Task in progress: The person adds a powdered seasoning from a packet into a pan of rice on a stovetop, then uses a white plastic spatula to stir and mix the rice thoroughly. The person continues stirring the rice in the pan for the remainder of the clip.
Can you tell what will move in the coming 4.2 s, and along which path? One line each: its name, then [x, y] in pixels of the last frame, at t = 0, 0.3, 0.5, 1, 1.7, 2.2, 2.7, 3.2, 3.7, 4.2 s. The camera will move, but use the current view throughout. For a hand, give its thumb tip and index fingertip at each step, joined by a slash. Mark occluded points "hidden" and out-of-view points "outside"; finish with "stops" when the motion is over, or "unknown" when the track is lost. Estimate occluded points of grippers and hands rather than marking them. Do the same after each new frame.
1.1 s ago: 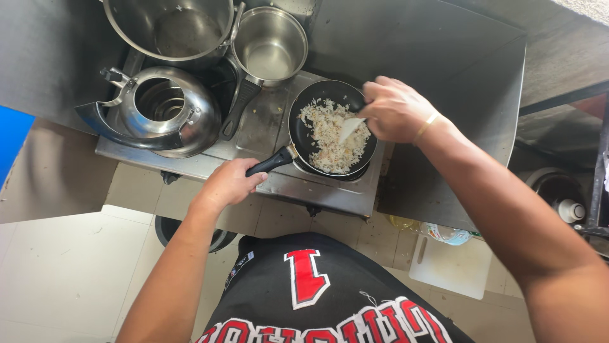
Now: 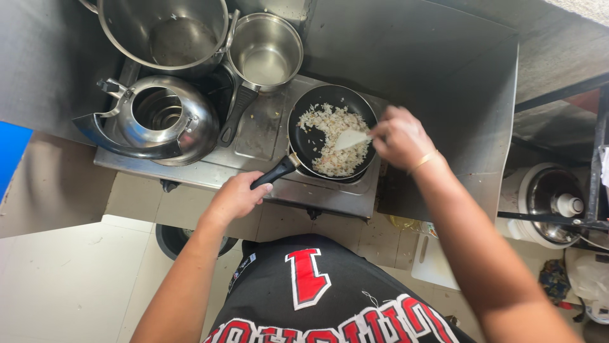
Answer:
white plastic spatula: [355, 138] [341, 133] [365, 148] [356, 158] [371, 142] [366, 148] [367, 121] [360, 117] [341, 129] [361, 137]
left hand: [270, 185]/[265, 189] [273, 187]/[269, 189] [274, 188]/[269, 190] [275, 188]/[271, 191] [278, 190]/[275, 191] [277, 194]/[270, 180] [261, 208]/[250, 185] [267, 218]/[256, 191] [262, 215]/[254, 189] [260, 213]/[254, 187]
right hand: [376, 137]/[369, 134] [366, 147]/[359, 141] [383, 154]/[376, 147] [375, 163]/[369, 159] [380, 159]/[377, 151] [382, 163]/[378, 154] [376, 144]/[373, 134] [372, 138]/[369, 129] [352, 156]/[349, 145] [372, 158]/[370, 147]

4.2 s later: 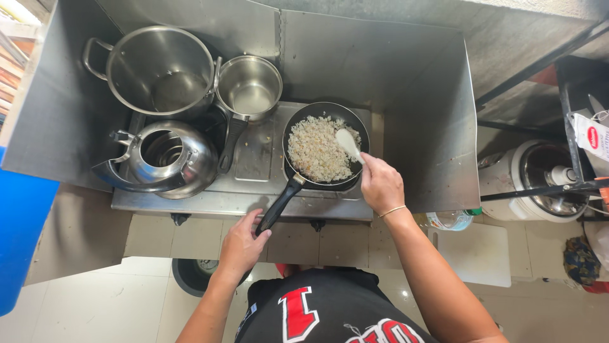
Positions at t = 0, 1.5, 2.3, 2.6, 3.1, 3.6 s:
white plastic spatula: [349, 146] [357, 138] [321, 133] [305, 141] [328, 134] [345, 123]
right hand: [363, 163]/[360, 154] [370, 156]/[366, 149] [341, 146]/[336, 139] [328, 155]/[321, 147] [345, 148]/[338, 139] [359, 137]/[355, 131]

